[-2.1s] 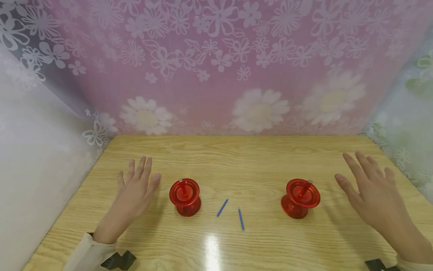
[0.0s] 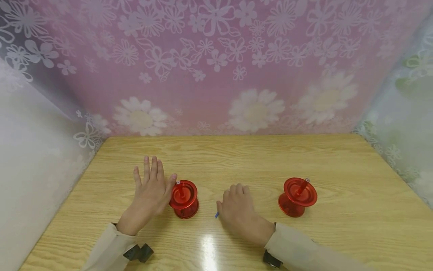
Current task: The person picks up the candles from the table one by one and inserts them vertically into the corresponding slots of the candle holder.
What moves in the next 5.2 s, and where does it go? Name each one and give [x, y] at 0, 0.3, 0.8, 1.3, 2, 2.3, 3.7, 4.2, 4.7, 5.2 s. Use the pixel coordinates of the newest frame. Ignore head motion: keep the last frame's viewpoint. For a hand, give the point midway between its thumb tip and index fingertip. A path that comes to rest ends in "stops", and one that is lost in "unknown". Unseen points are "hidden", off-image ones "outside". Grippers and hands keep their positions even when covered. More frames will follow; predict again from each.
thin blue candle: [217, 215] [216, 209] [215, 201] [214, 193] [204, 178] [193, 176] [177, 174] stops
right hand: [231, 204] [228, 209] [229, 207] [225, 197] [211, 182] [199, 180] [180, 177] stops

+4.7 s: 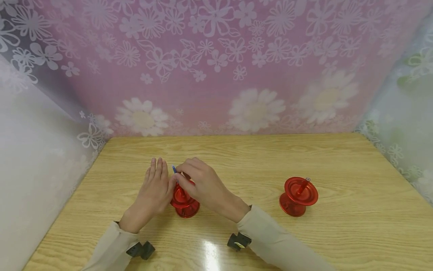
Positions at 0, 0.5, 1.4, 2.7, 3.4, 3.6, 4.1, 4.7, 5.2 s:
left hand: [175, 168] [174, 168] [175, 169] [170, 160] [178, 150] [191, 152] [226, 163] [234, 192] [234, 206]
right hand: [180, 176] [180, 176] [181, 177] [215, 167] [301, 152] [312, 153] [312, 159] [312, 166] [312, 168]

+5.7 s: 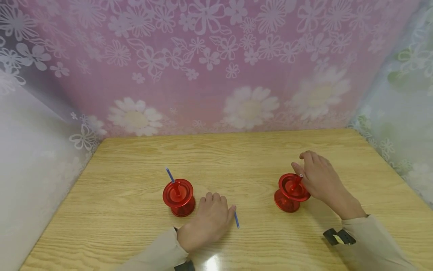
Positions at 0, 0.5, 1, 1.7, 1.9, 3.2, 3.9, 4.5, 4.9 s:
thin blue candle: [237, 218] [237, 218] [237, 218] hidden hidden hidden hidden hidden [245, 196]
left hand: [231, 210] [232, 210] [232, 211] [236, 215] [234, 218] [236, 212] [237, 209] [238, 202] [244, 200]
right hand: [301, 161] [300, 155] [305, 156] [308, 166] stops

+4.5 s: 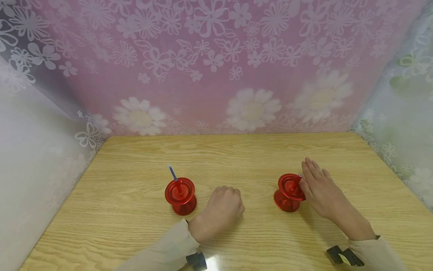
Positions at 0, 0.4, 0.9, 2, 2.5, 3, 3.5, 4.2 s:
thin blue candle: hidden [246, 195] [255, 190] [296, 167] [300, 165] [300, 161] [302, 164] [307, 166]
left hand: [239, 202] [245, 200] [255, 196] [298, 171] [304, 167] [304, 165] [307, 167] [309, 169]

